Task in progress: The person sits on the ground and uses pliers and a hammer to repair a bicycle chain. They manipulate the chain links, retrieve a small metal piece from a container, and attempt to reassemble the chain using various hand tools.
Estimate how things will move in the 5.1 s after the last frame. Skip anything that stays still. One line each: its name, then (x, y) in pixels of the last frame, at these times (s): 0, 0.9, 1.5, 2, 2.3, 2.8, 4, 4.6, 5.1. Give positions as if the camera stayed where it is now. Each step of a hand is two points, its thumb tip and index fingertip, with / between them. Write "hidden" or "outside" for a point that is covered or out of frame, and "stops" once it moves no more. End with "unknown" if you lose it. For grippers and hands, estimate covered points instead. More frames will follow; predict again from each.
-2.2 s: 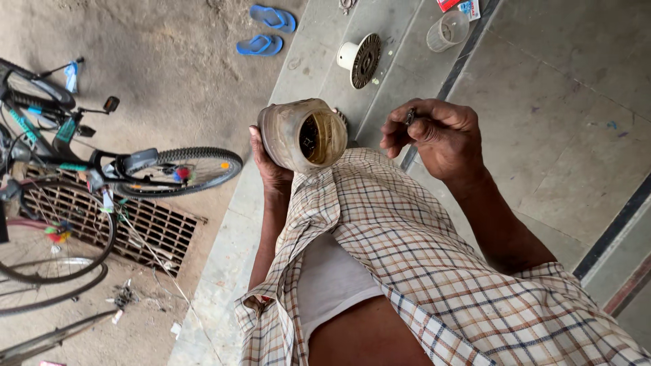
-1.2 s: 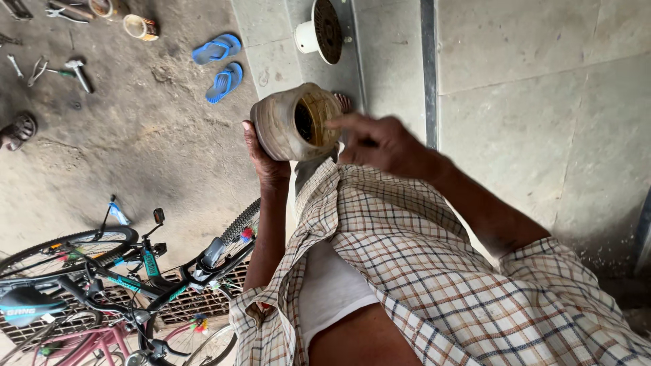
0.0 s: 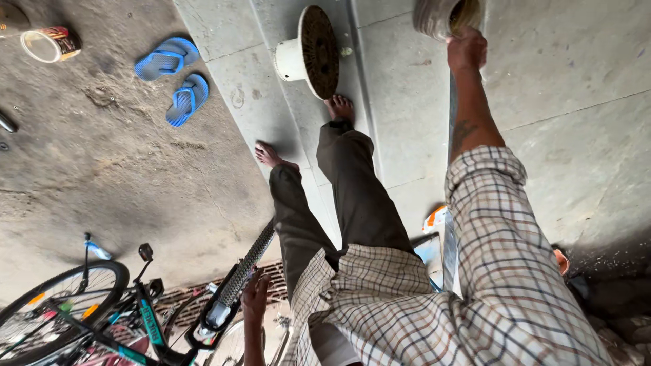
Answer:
left hand: (268, 274)/(264, 266) (62, 324)/(49, 322) outside outside outside outside outside outside outside
right hand: (450, 39)/(459, 32) (50, 317)/(51, 306) (11, 209)/(19, 195) outside outside outside outside outside outside

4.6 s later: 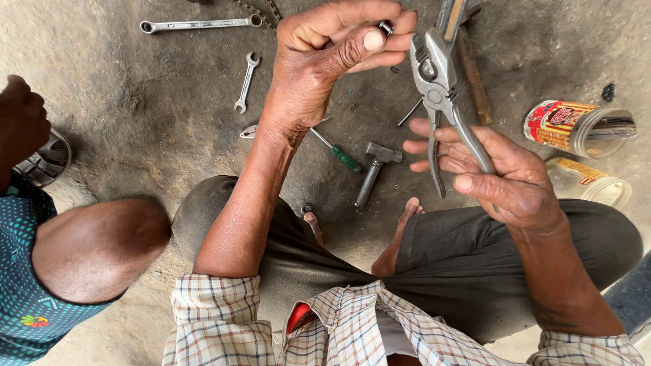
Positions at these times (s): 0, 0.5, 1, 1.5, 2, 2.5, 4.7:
small metal chain master link: (386, 27) (386, 52) (384, 56) (389, 59) (388, 64) (396, 64) hidden
steel combination pliers: (437, 99) (410, 112) (410, 115) (413, 115) (412, 116) (419, 117) (398, 109)
left hand: (374, 37)/(389, 13) (374, 54)/(392, 34) (377, 60)/(390, 45) (379, 60)/(394, 47) (381, 63)/(395, 52) (389, 62)/(403, 53) unknown
right hand: (465, 183)/(440, 131) (446, 185)/(422, 141) (448, 177)/(425, 149) (445, 176)/(425, 158) (449, 173)/(428, 154) (443, 172)/(428, 161) (398, 131)/(403, 117)

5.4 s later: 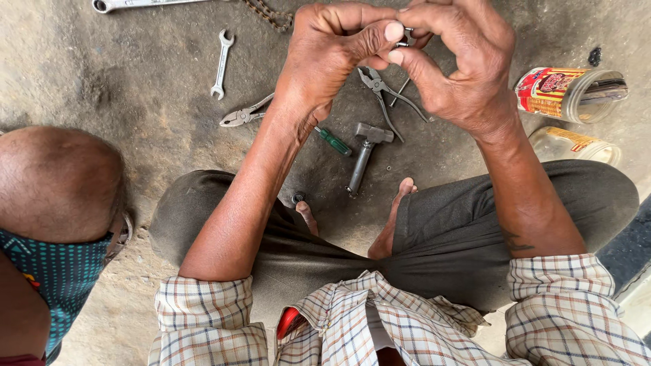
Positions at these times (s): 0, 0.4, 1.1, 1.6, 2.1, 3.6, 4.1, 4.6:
small metal chain master link: (406, 37) (410, 33) (413, 33) (414, 27) (418, 29) (393, 32) (397, 61) (410, 30)
rusty bicycle chain: (267, 13) (267, 13) (267, 13) (267, 13) (267, 13) (267, 13) (267, 13) outside
left hand: (393, 30)/(402, 19) (400, 27)/(409, 14) (403, 26)/(410, 17) (407, 26)/(412, 13) (403, 21)/(410, 14) (390, 27)/(399, 21) unknown
right hand: (395, 48)/(408, 24) (400, 44)/(424, 25) (399, 47)/(419, 25) (409, 38)/(422, 19) (407, 39)/(418, 16) (399, 32)/(403, 24) (400, 63)/(396, 57) (411, 34)/(406, 27)

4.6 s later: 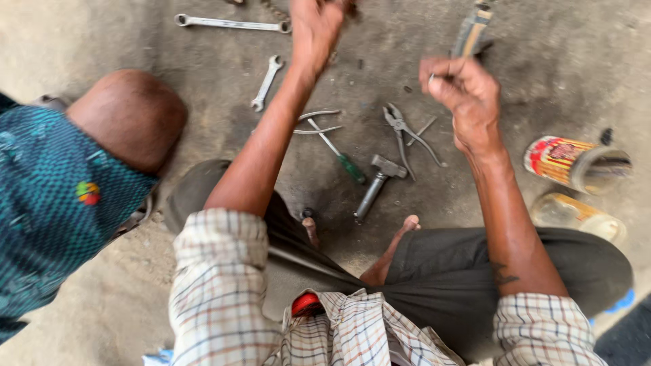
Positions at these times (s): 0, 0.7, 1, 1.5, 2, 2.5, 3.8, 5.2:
small metal chain master link: (431, 78) (483, 37) (478, 31) (503, 28) (489, 39) (484, 43) (499, 67) hidden
rusty bicycle chain: (280, 12) (396, 3) (445, 21) (355, 4) (358, 1) (373, 8) (408, 9) hidden
left hand: outside (428, 21)/(430, 11) (434, 6)/outside (468, 60)/(477, 30) (466, 59)/(477, 20) (464, 69)/(500, 6) (473, 67)/(486, 53) unknown
right hand: (432, 81)/(429, 75) (486, 41)/(489, 32) (479, 31)/(486, 25) (516, 31)/(514, 20) (503, 41)/(513, 40) (504, 41)/(505, 38) (308, 39)/(317, 19) (463, 63)/(459, 54)

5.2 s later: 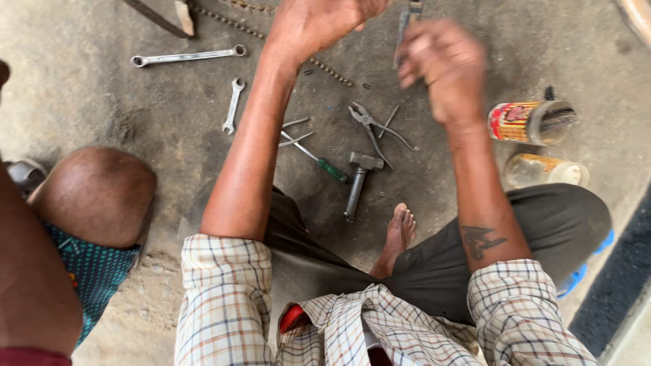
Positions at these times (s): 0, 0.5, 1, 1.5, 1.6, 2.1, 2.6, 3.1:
small metal chain master link: hidden (391, 6) (385, 13) (391, 26) (396, 28) (396, 34) (402, 12) (396, 15)
rusty bicycle chain: hidden (266, 35) (340, 66) (376, 53) (379, 58) (387, 41) (290, 21) (276, 19)
right hand: (409, 53)/(404, 46) (347, 81)/(349, 77) (448, 21)/(446, 4) (407, 48)/(418, 22) (403, 46)/(414, 33) (401, 45)/(409, 22) (401, 29)/(406, 20) (402, 28)/(399, 24)

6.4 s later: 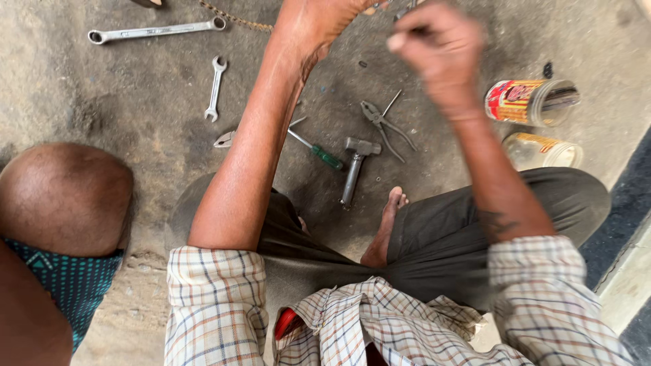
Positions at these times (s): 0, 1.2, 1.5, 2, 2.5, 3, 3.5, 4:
rusty bicycle chain: (254, 24) (272, 38) (264, 21) outside (286, 12) (272, 37) (276, 39) (274, 58)
left hand: outside/(379, 4) outside/(391, 1) outside outside outside outside outside outside
right hand: (396, 43)/(400, 41) outside outside outside outside outside outside outside

